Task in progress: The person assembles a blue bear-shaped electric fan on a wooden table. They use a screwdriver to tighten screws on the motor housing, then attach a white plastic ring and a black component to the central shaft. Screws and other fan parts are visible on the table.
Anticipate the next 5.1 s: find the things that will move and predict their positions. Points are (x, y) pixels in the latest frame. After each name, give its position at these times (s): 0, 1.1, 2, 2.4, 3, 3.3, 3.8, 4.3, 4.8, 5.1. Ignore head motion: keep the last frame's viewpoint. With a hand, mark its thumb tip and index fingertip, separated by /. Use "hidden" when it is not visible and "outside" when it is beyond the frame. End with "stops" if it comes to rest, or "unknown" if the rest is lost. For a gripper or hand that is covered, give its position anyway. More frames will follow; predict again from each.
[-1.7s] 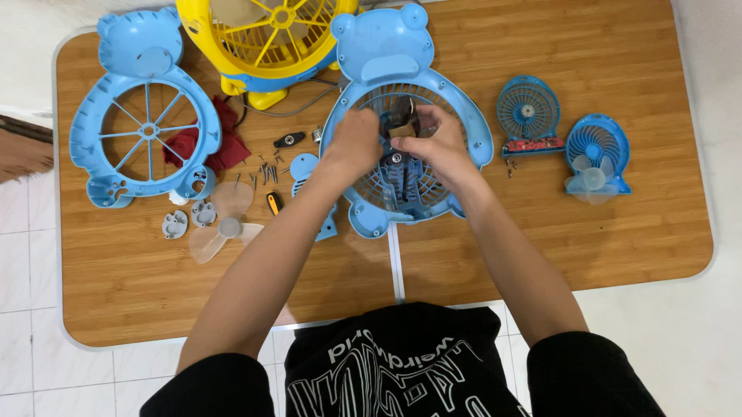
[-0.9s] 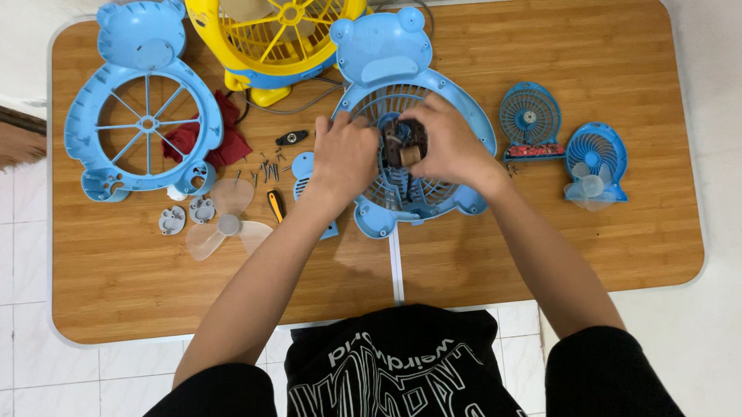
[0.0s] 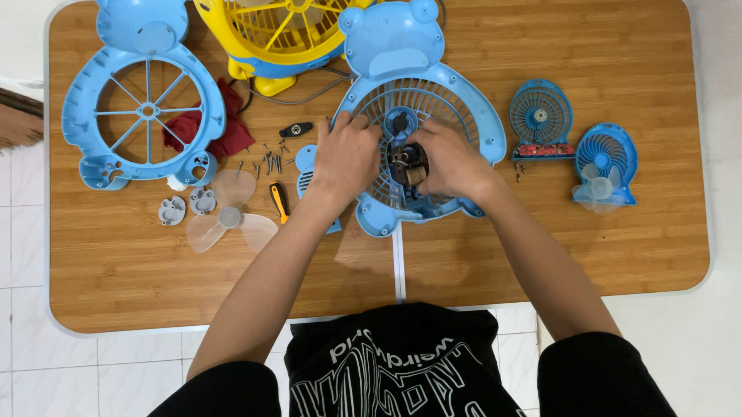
black and orange screwdriver: (281, 204) (281, 204) (281, 204) (281, 204) (262, 193) (224, 175) (224, 174) (230, 169) (330, 129) (386, 123)
small metal screw: hidden hidden hidden hidden hidden hidden hidden (252, 144) (405, 117) (419, 141)
left hand: (369, 149)/(373, 142) (376, 152)/(378, 144) (341, 151)/(338, 127) (264, 188)/(258, 169) (273, 195)/(258, 180) (229, 165)/(211, 150) (228, 165)/(212, 151) (232, 160)/(214, 144) (334, 122)/(316, 93) (388, 118)/(373, 89)
right hand: (422, 191)/(409, 144) (417, 192)/(410, 145) (388, 173)/(388, 132) (315, 166)/(304, 148) (283, 149)/(277, 144) (283, 142)/(274, 144) (267, 153)/(267, 153) (259, 146)/(257, 139) (407, 117)/(409, 112) (430, 144)/(423, 139)

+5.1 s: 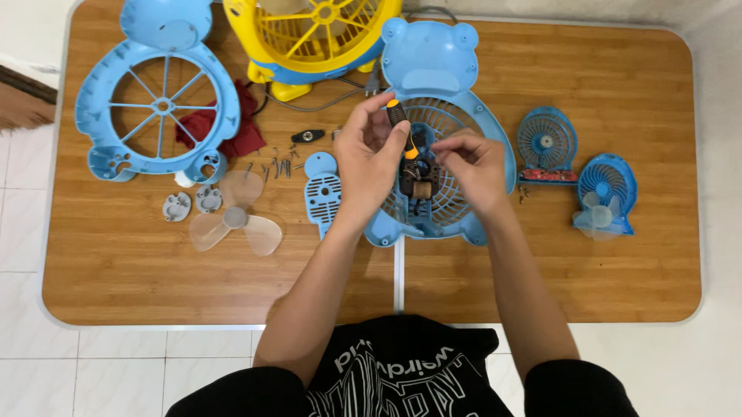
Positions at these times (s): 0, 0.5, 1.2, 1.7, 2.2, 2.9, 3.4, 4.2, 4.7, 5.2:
black and orange screwdriver: (403, 130) (404, 133) (391, 137) (417, 140) (415, 141) (423, 141) (411, 132) (409, 110) (403, 101) (401, 99)
small metal screw: (431, 149) (426, 171) (424, 173) hidden hidden hidden (425, 167) (424, 156) hidden hidden
left hand: (406, 125)/(393, 96) (399, 128)/(384, 104) (383, 132)/(366, 110) (416, 142)/(399, 112) (414, 142)/(400, 111) (421, 148)/(413, 113) (414, 141)/(397, 104) (410, 117)/(393, 81) (405, 109)/(389, 74) (403, 109)/(386, 73)
right hand: (442, 154)/(436, 148) (429, 177)/(438, 166) (434, 173)/(445, 168) (421, 174)/(441, 160) (420, 177)/(439, 156) (425, 175)/(440, 157) (431, 173)/(445, 157) (428, 162)/(442, 145) (436, 141)/(427, 129) (428, 142)/(420, 137)

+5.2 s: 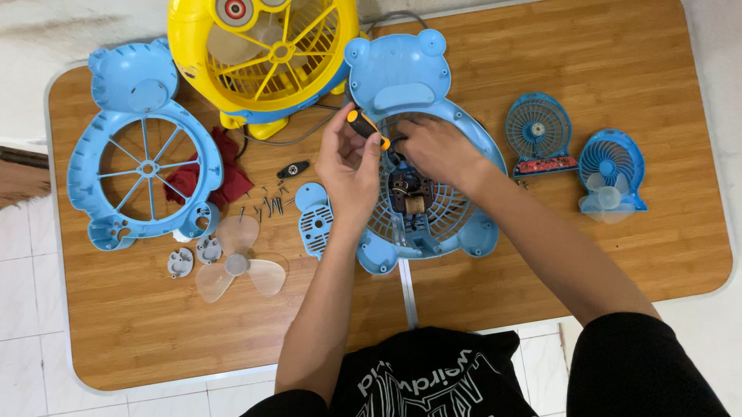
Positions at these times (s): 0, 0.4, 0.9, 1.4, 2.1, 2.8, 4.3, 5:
black and orange screwdriver: (370, 131) (369, 133) (368, 134) (370, 136) (370, 137) (376, 138) (391, 142) (390, 143)
left hand: (376, 137)/(352, 105) (375, 137)/(351, 106) (374, 137)/(349, 108) (375, 140)/(351, 110) (376, 142)/(353, 111) (382, 144)/(363, 115) (395, 150)/(385, 130) (395, 152)/(386, 130)
right hand: (411, 157)/(402, 153) (413, 156)/(404, 147) (419, 163)/(421, 147) (420, 161)/(422, 147) (403, 167)/(398, 152) (408, 167)/(406, 153) stops

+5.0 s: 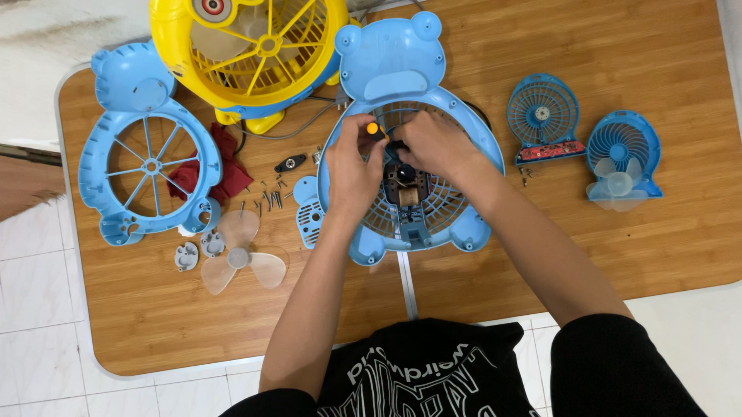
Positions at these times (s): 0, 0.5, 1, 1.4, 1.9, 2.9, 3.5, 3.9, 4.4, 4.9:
left hand: (383, 142)/(372, 120) (382, 142)/(377, 118) (381, 143)/(383, 117) (382, 141)/(386, 109) (395, 127)/(369, 116) (392, 131)/(377, 118) (400, 139)/(391, 114) (384, 140)/(395, 111) (399, 139)/(379, 126) (381, 137)/(392, 112)
right hand: (402, 155)/(400, 145) (403, 155)/(400, 145) (397, 148)/(395, 135) (389, 142)/(390, 130) (388, 142)/(389, 124) (390, 144)/(393, 127) (389, 142)/(386, 125) (389, 145)/(383, 134) (388, 146)/(395, 133) (391, 144)/(385, 127)

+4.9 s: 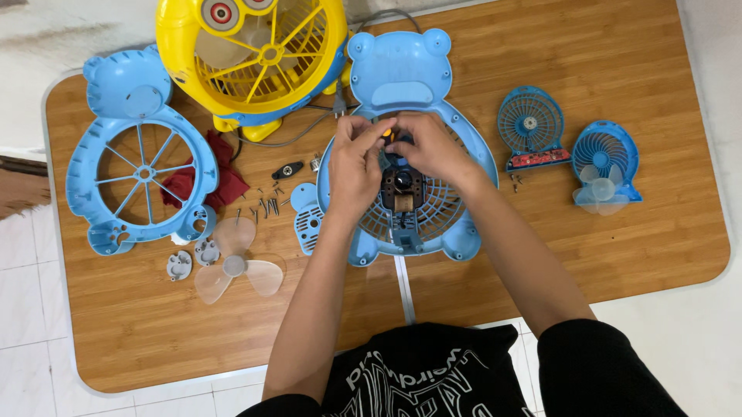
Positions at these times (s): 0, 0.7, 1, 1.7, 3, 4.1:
left hand: (380, 143)/(392, 119) (389, 143)/(389, 122) (386, 144)/(397, 115) (396, 143)/(399, 119) (393, 140)/(398, 121) (390, 138)/(390, 122)

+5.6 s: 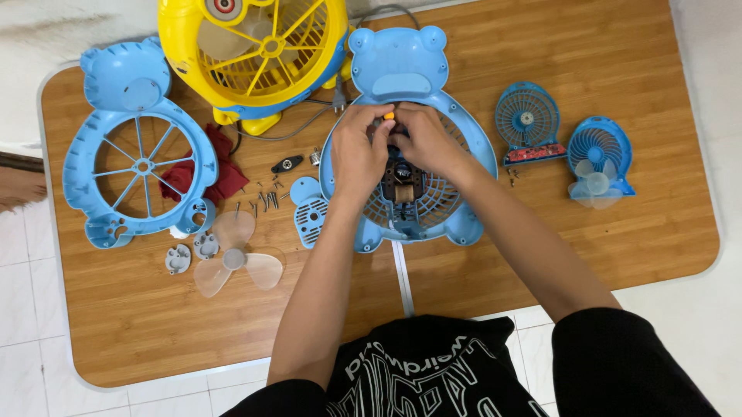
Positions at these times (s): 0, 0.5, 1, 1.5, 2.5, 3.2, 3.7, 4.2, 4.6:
black and orange screwdriver: (390, 118) (345, 126) (213, 185) (210, 201) (211, 198) (208, 200) (219, 182) (365, 116) (405, 100)
small metal screw: hidden hidden hidden hidden hidden hidden (254, 173) (405, 134) (421, 132)
left hand: (390, 124)/(389, 107) (347, 126)/(335, 102) (207, 181)/(188, 167) (212, 198)/(191, 188) (214, 196)/(195, 186) (210, 198)/(190, 188) (217, 178)/(192, 164) (367, 115)/(348, 88) (406, 94)/(392, 68)
right hand: (390, 137)/(385, 124) (388, 128)/(378, 109) (262, 185)/(253, 174) (261, 183)/(253, 184) (259, 186)/(254, 186) (266, 202)/(259, 190) (263, 178)/(255, 166) (414, 137)/(413, 129) (429, 136)/(426, 127)

